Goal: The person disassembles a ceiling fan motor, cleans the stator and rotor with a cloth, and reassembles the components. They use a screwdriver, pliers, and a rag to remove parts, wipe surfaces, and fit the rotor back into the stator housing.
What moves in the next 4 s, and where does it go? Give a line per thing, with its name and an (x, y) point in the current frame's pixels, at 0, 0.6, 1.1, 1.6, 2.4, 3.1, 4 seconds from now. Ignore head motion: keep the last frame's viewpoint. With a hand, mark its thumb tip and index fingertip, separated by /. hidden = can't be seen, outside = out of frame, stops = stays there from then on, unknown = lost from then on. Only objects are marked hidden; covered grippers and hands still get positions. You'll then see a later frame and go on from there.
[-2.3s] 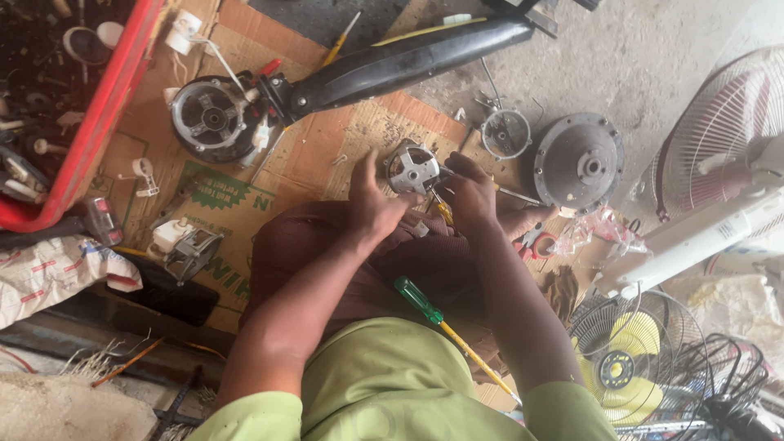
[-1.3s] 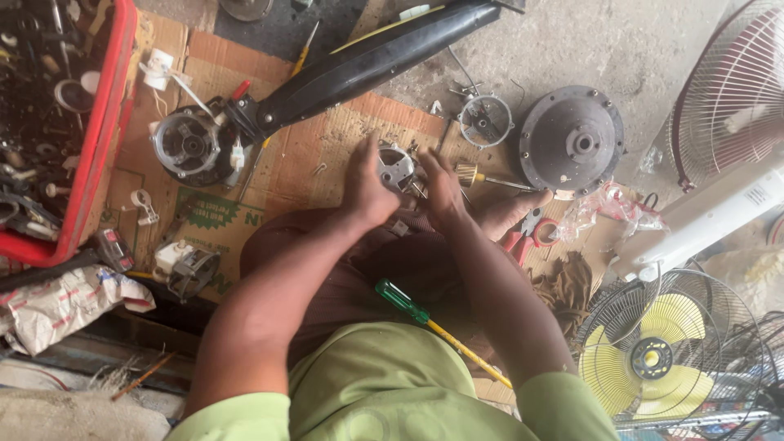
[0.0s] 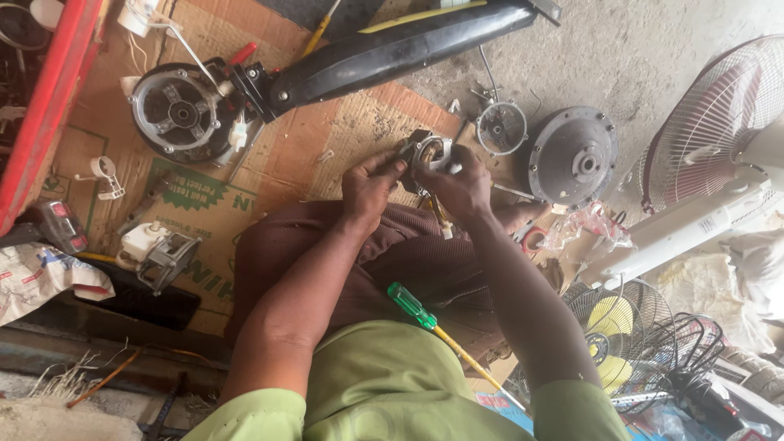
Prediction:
motor stator with copper windings and white plug: (415, 157) (415, 154) (419, 157) (411, 158) (404, 159) (404, 158) (396, 157)
silver metal motor end cover: (432, 159) (439, 169) (448, 168) (439, 172) (412, 198) (408, 206) (405, 182)
left hand: (404, 163)/(403, 147) (407, 159)/(405, 146) (415, 165)/(406, 147) (401, 157)/(402, 144) (381, 159)/(381, 162) (394, 178)/(389, 173) (375, 161)/(385, 172)
right hand: (418, 174)/(450, 152) (420, 187)/(456, 147) (436, 189)/(452, 146) (420, 187)/(454, 149) (407, 186)/(421, 182) (404, 215)/(417, 182) (392, 210)/(421, 155)

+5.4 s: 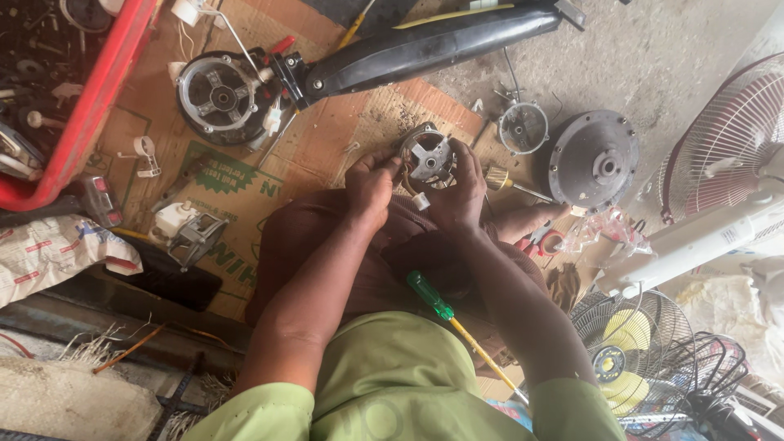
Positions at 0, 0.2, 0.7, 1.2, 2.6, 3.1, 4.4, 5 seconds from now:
motor stator with copper windings and white plug: (423, 153) (420, 153) (419, 150) (438, 143) (468, 260) (479, 265) (478, 279) (471, 278)
silver metal motor end cover: (429, 157) (427, 156) (428, 154) (456, 140) (499, 247) (520, 262) (501, 266) (506, 273)
left hand: (401, 153)/(401, 145) (398, 149)/(399, 145) (397, 137)/(403, 135) (430, 132)/(429, 131) (465, 201)/(499, 227) (486, 213)/(504, 231) (493, 224)/(507, 244) (478, 213)/(510, 261)
right hand: (414, 179)/(453, 140) (413, 178)/(453, 136) (414, 174)/(457, 123) (450, 162)/(475, 111) (497, 302)/(515, 206) (542, 311)/(542, 256) (496, 321)/(519, 227) (495, 318)/(528, 231)

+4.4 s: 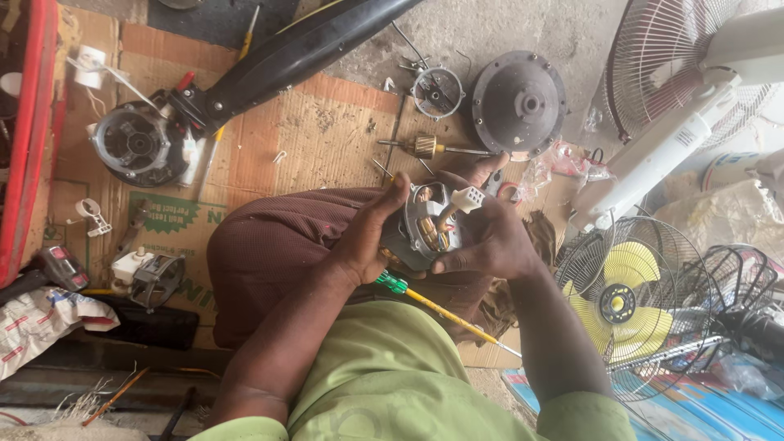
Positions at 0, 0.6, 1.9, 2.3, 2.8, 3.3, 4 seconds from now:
motor stator with copper windings and white plug: (410, 235) (403, 237) (406, 220) (408, 228) (413, 227) (461, 276) (459, 268)
silver metal motor end cover: (431, 218) (431, 222) (454, 215) (443, 214) (455, 223) (487, 287) (480, 274)
left hand: (399, 177)/(436, 196) (387, 172)/(440, 211) (380, 168)/(433, 196) (387, 173)/(432, 192) (422, 197)/(422, 199) (473, 213)/(486, 242) (470, 203)/(477, 236)
right hand: (437, 271)/(441, 178) (430, 267)/(443, 176) (456, 255)/(475, 175) (446, 253)/(468, 174) (465, 277)/(472, 186) (496, 323)/(512, 258) (484, 318)/(505, 244)

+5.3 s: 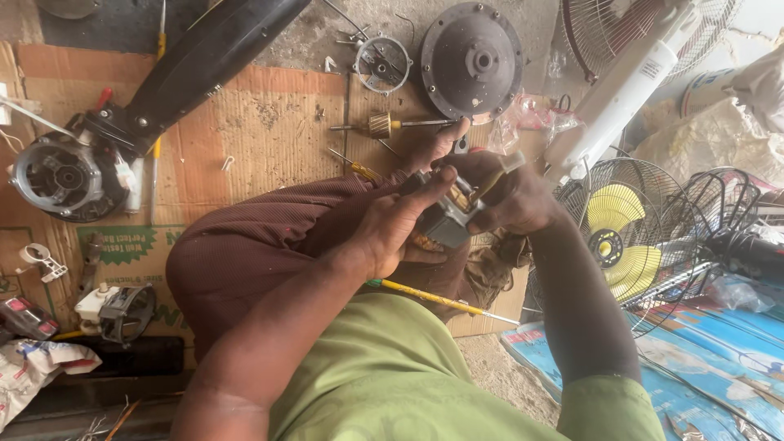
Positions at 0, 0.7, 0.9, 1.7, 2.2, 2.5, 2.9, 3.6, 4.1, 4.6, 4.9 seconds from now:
motor stator with copper windings and white plug: (439, 211) (409, 229) (404, 229) (386, 238) (375, 252) (375, 257) (375, 272) (367, 251) (404, 230) (402, 227) (403, 223)
silver metal motor end cover: (461, 196) (412, 212) (404, 209) (402, 265) (391, 281) (391, 288) (393, 309) (386, 266) (406, 213) (403, 207) (405, 204)
red-handled pliers: (461, 146) (461, 146) (461, 146) (461, 146) (461, 146) (461, 146) (461, 146) (461, 146) (456, 167) (509, 192) (487, 214)
left hand: (443, 178)/(447, 194) (394, 186)/(413, 194) (384, 195)/(411, 195) (413, 299)/(367, 187) (399, 310)/(364, 203) (411, 327)/(372, 211) (398, 347)/(385, 233) (388, 299)/(384, 216) (401, 195)/(414, 195) (399, 181)/(415, 190) (403, 178)/(414, 186)
right hand: (475, 233)/(445, 166) (433, 213)/(411, 156) (464, 162)/(426, 165) (460, 189)/(390, 188) (421, 332)/(392, 206) (409, 342)/(395, 222) (448, 333)/(408, 239) (436, 277)/(406, 211) (436, 176)/(451, 180) (513, 215)/(499, 211) (511, 239)/(478, 230)

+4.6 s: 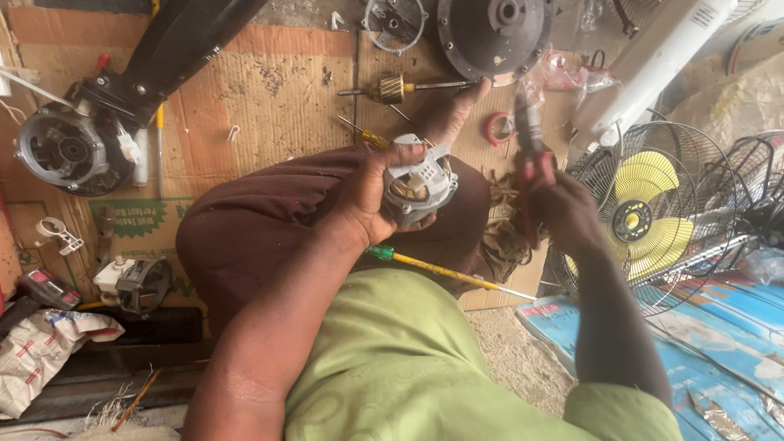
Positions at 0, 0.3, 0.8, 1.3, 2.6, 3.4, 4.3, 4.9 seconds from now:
motor stator with copper windings and white plug: (418, 197) (419, 193) (417, 195) (414, 195) (421, 190) (398, 190) (391, 185) (394, 182)
silver metal motor end cover: (419, 176) (421, 173) (422, 176) (417, 175) (436, 206) (404, 178) (392, 165) (392, 162)
red-handled pliers: (533, 159) (508, 184) (496, 208) (499, 206) (483, 247) (492, 232) (444, 212) (491, 217)
left hand: (415, 149)/(432, 158) (419, 145)/(431, 153) (417, 147)/(430, 153) (411, 150)/(426, 156) (451, 226)/(416, 170) (400, 175)/(416, 161) (389, 141)/(411, 147) (380, 136)/(409, 145)
right hand: (536, 184)/(521, 180) (534, 210)/(498, 200) (507, 227)/(481, 224) (511, 218)/(483, 215) (504, 263)/(483, 258) (524, 250)/(483, 243) (468, 227)/(449, 240) (484, 228)/(487, 232)

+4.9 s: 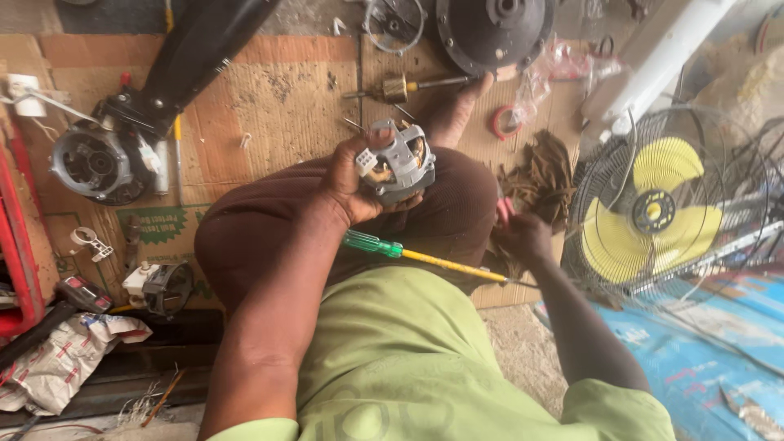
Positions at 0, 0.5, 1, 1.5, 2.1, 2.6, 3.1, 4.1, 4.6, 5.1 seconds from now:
motor stator with copper windings and white plug: (399, 178) (418, 186) (406, 190) (395, 205) (379, 183) (372, 139) (331, 153) (267, 143) (282, 150) (278, 146)
silver metal motor end cover: (397, 158) (423, 167) (406, 154) (392, 178) (385, 145) (372, 91) (318, 102) (244, 118) (258, 127) (256, 133)
red-handled pliers: (503, 212) (509, 235) (509, 235) hidden hidden hidden hidden hidden hidden hidden
motor rotor with steel shaft: (394, 88) (394, 88) (394, 88) (394, 88) (394, 88) (394, 88) (394, 88) (398, 58) (297, 166) (276, 157)
left hand: (383, 132)/(413, 141) (398, 119)/(428, 128) (397, 193)/(417, 182) (411, 213)/(408, 196) (382, 179)/(398, 169) (327, 178)/(376, 170) (275, 142)/(328, 118) (225, 130)/(249, 118) (253, 127)/(270, 119) (265, 132)/(272, 126)
right hand: (497, 223)/(500, 228) (447, 109)/(395, 90) (397, 107)/(378, 116) (384, 176)/(358, 144) (393, 196)/(366, 106) (406, 154)/(390, 75) (367, 147)/(346, 98) (408, 81)/(407, 48) (307, 185)/(333, 167) (279, 171)/(318, 174)

